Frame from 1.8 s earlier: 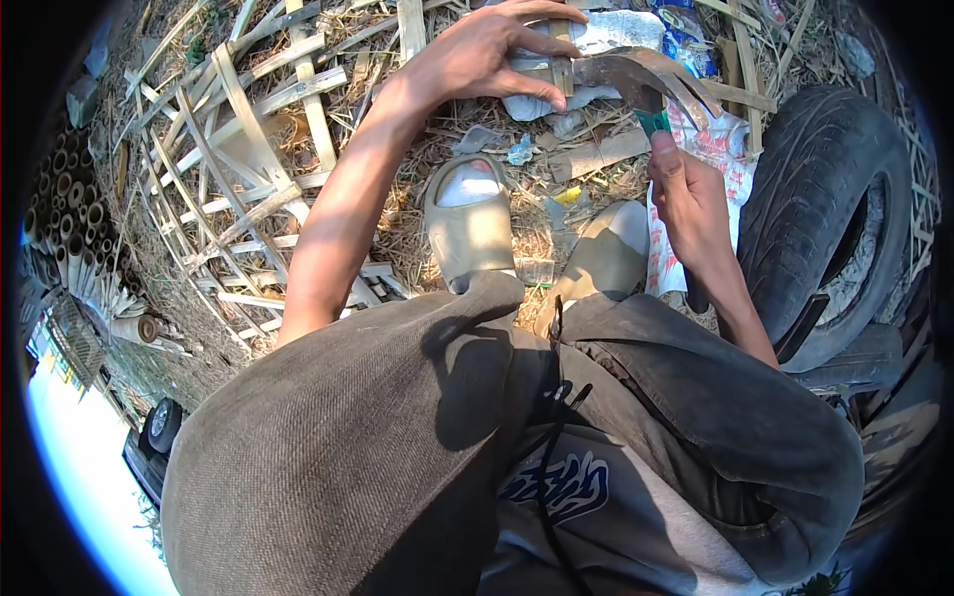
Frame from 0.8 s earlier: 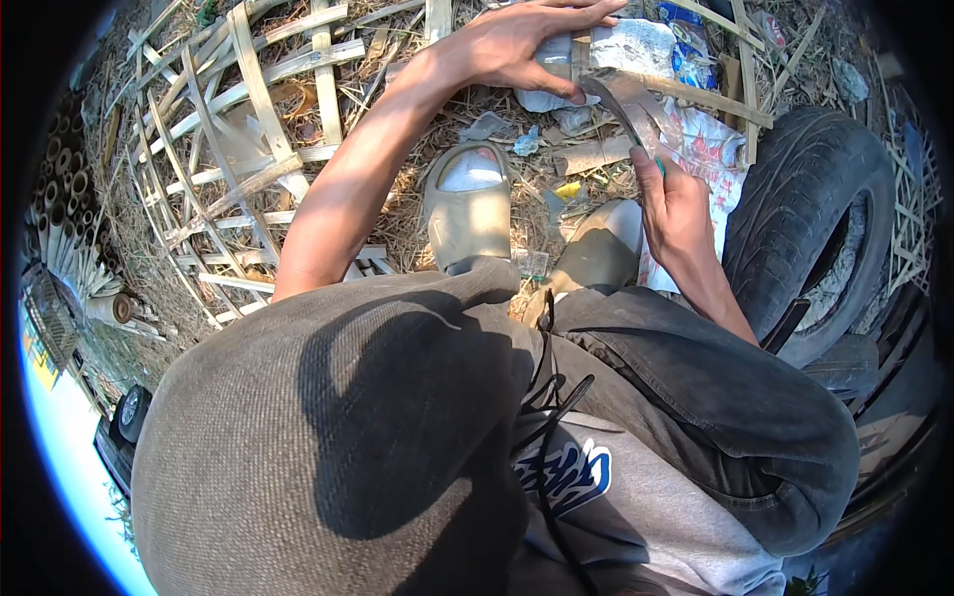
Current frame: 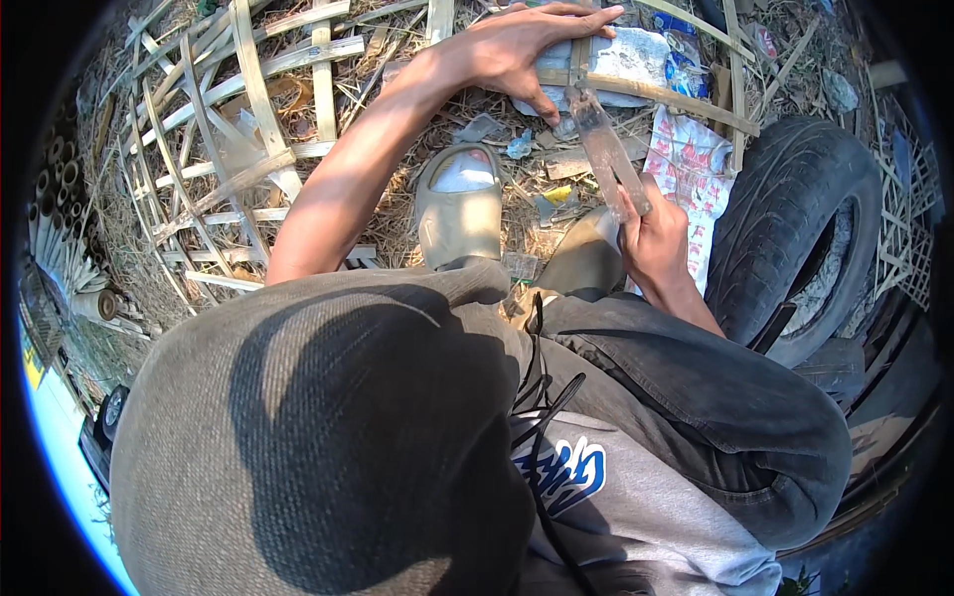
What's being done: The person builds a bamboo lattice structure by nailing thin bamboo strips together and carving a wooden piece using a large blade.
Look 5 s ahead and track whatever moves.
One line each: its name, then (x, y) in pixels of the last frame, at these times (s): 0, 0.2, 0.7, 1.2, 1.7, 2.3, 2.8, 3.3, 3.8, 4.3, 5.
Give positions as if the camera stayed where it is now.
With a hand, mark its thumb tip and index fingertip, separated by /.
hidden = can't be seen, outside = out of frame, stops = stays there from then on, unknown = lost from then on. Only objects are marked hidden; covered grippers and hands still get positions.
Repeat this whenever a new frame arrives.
claw hammer with green and black handle: (623, 182) (615, 171) (657, 168) (695, 175) (649, 120) (636, 123) (646, 111) (710, 158) (702, 162) (710, 162) (763, 188)
bamboo strip lattice panel: (589, 48) (586, 49) (586, 49) (596, 51) (584, 52) (585, 26) (583, 7) outside outside outside outside
left hand: (557, 126)/(609, 11) (550, 124)/(604, 20) (555, 124)/(606, 20) (560, 134)/(617, 18) (554, 126)/(609, 17) (561, 110)/(623, 1) (567, 91)/(613, 3) (595, 24)/(547, 23) (568, 38)/(528, 38) outside outside
right hand: (605, 195)/(628, 194) (601, 189)/(635, 188) (640, 183)/(636, 184) (678, 187)/(646, 196) (641, 141)/(643, 185) (633, 138)/(631, 170) (656, 128)/(651, 178) (716, 164)/(684, 203) (711, 167)/(681, 204) (717, 164)/(690, 201) (776, 188)/(740, 216)

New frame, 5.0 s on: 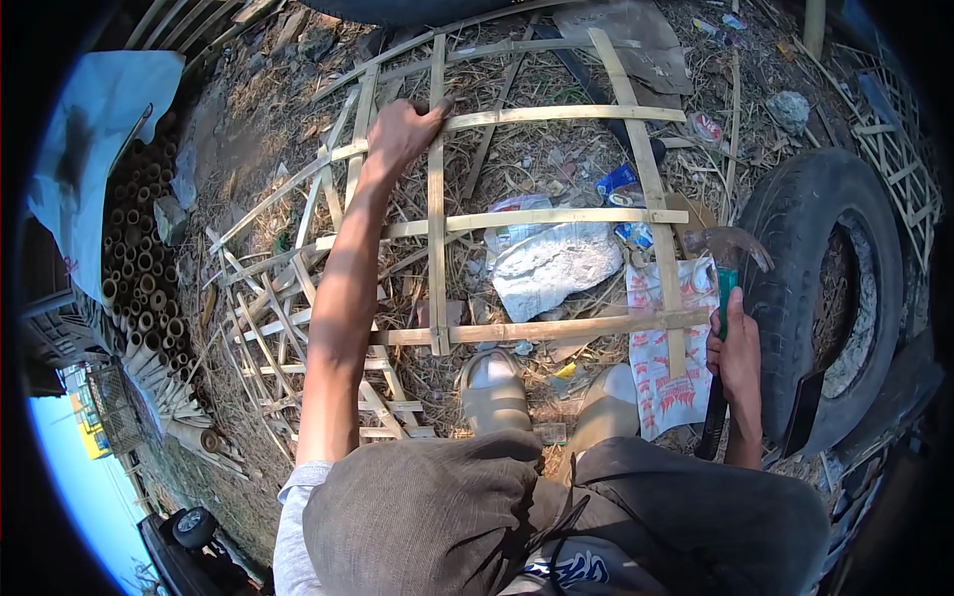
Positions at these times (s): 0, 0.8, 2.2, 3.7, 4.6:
claw hammer with green and black handle: (727, 295) (758, 303) (650, 263) (629, 288) (693, 196)
bamboo strip lattice panel: (484, 171) (509, 160) (448, 273) (475, 223) (496, 191)
left hand: (457, 97)/(430, 137) outside/(445, 24) (488, 237)/(468, 205) (469, 177)/(439, 201) (525, 286)/(509, 291)
right hand: (737, 288)/(718, 331) (769, 293)/(747, 333) (628, 251)/(630, 290) (585, 276)/(602, 299) (688, 198)/(704, 213)

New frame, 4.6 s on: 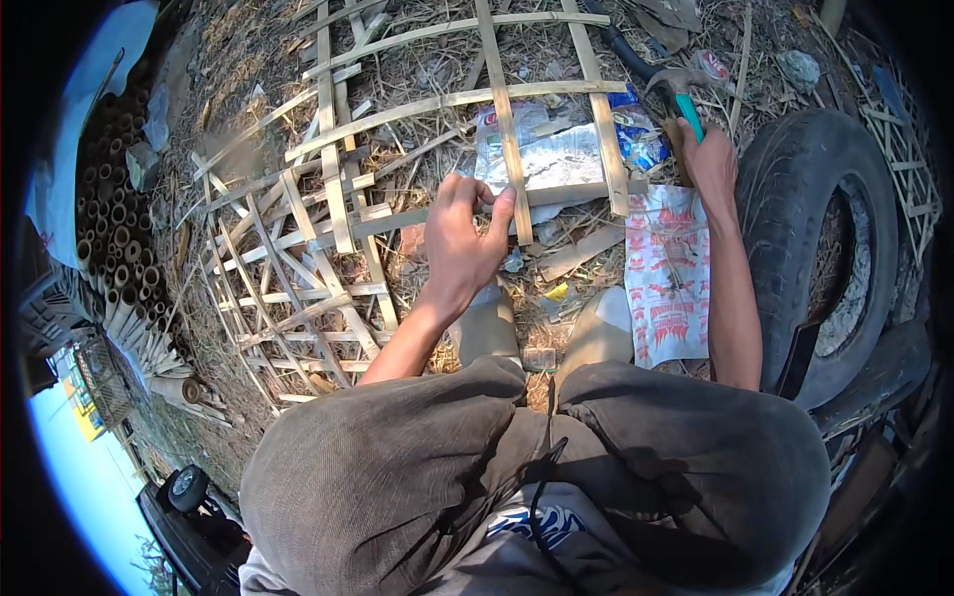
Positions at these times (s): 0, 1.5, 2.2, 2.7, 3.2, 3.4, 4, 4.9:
claw hammer with green and black handle: (690, 119) (676, 156) stops
bamboo strip lattice panel: (477, 92) (462, 121) (502, 96) (505, 105) (505, 78) (512, 71) (490, 62) (499, 83)
small metal nail: hidden hidden hidden hidden hidden hidden (659, 284) (543, 178)
left hand: (507, 194)/(488, 201) (482, 203)/(487, 224) (519, 203)/(514, 231) (533, 182)/(500, 160) (529, 178)/(486, 164) (518, 176)/(476, 170) (504, 185)/(468, 187) (533, 189)/(531, 172)
right hand: (684, 122)/(698, 141) (510, 242)/(511, 246) (544, 212)/(546, 203) (537, 211)/(556, 217) (592, 287)/(596, 295) (683, 293)/(683, 295) (669, 288)/(668, 286) (552, 180)/(552, 175)

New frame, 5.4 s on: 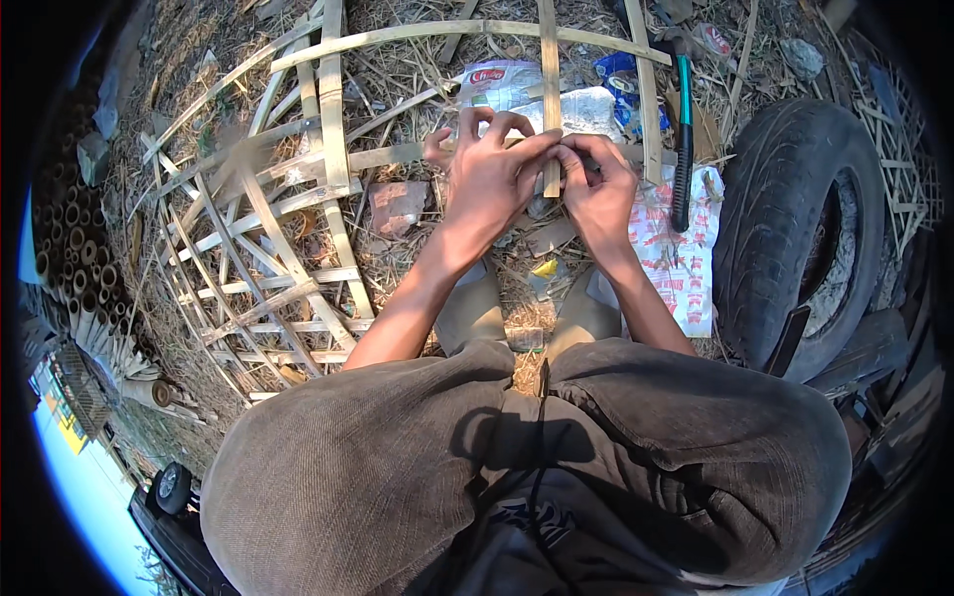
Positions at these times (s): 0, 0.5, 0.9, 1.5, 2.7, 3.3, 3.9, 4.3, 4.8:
claw hammer with green and black handle: (684, 125) (684, 125) (684, 125) (684, 125) (704, 105) (634, 235) (648, 241) (649, 215) (613, 115)
bamboo strip lattice panel: (507, 36) (497, 27) (500, 26) (503, 26) (499, 71) (497, 80) (509, 50) (506, 59) (509, 74)
right hand: (564, 150)/(566, 141) (572, 158)/(570, 145) (570, 161)/(571, 147) (547, 182)/(564, 158) (699, 115)/(711, 122) (643, 261)/(631, 306) (644, 268)/(633, 289) (646, 244)/(635, 275) (557, 136)/(596, 145)

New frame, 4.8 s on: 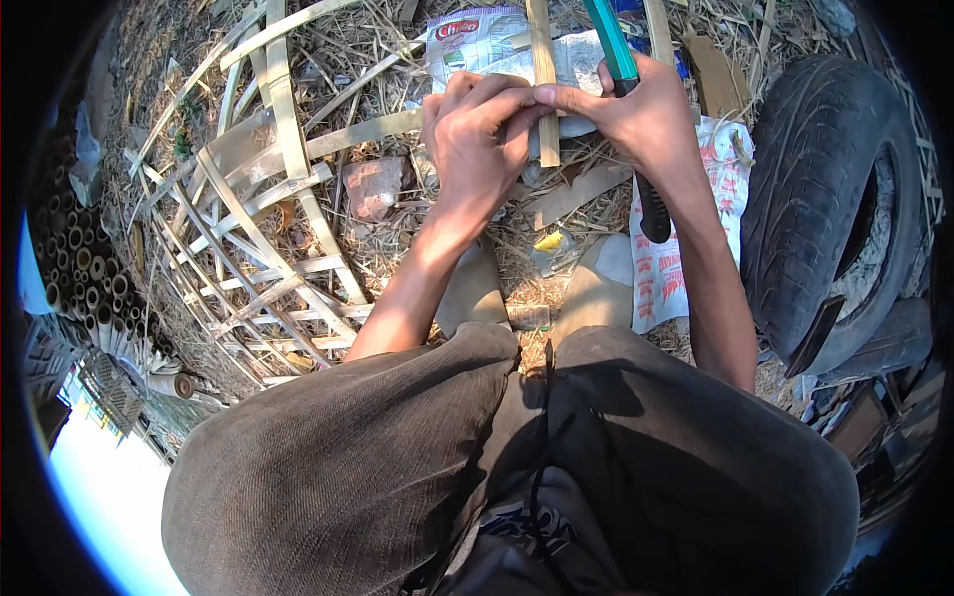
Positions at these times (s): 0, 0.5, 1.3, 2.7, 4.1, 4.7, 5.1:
claw hammer with green and black handle: (619, 63) (647, 70) (704, 112) (685, 116) (641, 102) (625, 94) (625, 90)
bamboo strip lattice panel: (484, 22) (488, 27) outside (493, 27) outside (485, 7) (489, 10)
left hand: (536, 109)/(535, 99) (547, 109)/(546, 99) (585, 91)/(584, 78) (581, 141)/(575, 63) (567, 139)/(558, 72) stops
right hand: (546, 91)/(599, 98) (589, 77)/(626, 104) (656, 105)/(665, 136) (622, 114)/(622, 116) (585, 114)/(586, 123) (575, 97)/(575, 109) (575, 93)/(575, 103)

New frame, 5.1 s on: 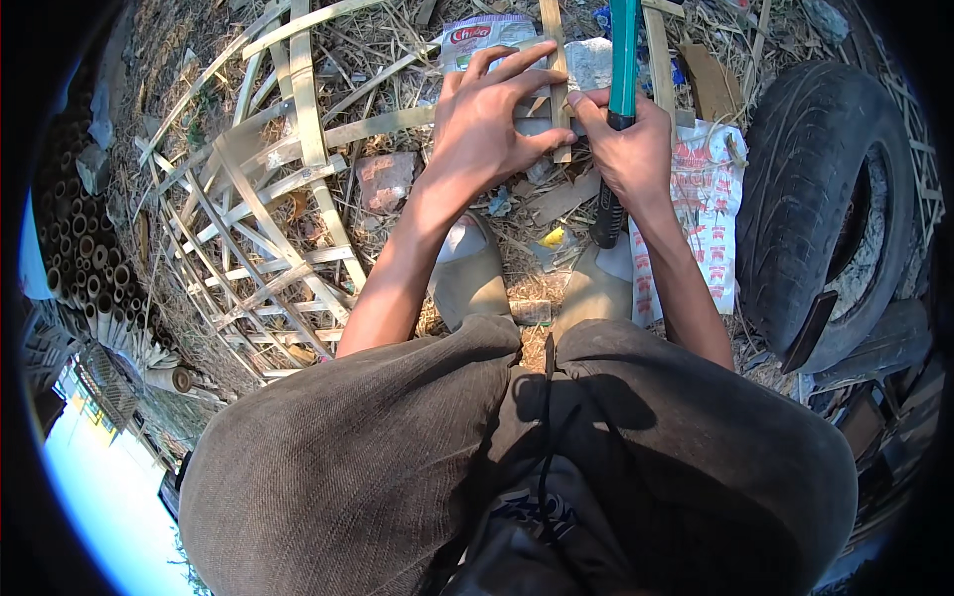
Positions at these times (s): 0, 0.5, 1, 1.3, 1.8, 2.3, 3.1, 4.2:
claw hammer with green and black handle: (623, 92) (621, 109) (617, 123) (619, 121) (617, 118) (618, 121) (614, 97) (688, 108)
bamboo strip lattice panel: (499, 18) (496, 15) (498, 19) (502, 19) (498, 15) (495, 14) outside outside
left hand: (565, 138)/(559, 77) (559, 122)/(556, 95) (560, 114)/(558, 105) (559, 111)/(560, 101) (557, 106)/(556, 96) (558, 105)/(556, 96) (539, 107)/(540, 94) (548, 82)/(552, 70)
right hand: (577, 97)/(577, 106) (573, 111)/(572, 118) (557, 132)/(576, 125) (557, 133)/(583, 128) (565, 108)/(571, 126) (571, 107)/(573, 126) (575, 102)/(577, 126) (665, 152)/(710, 156)

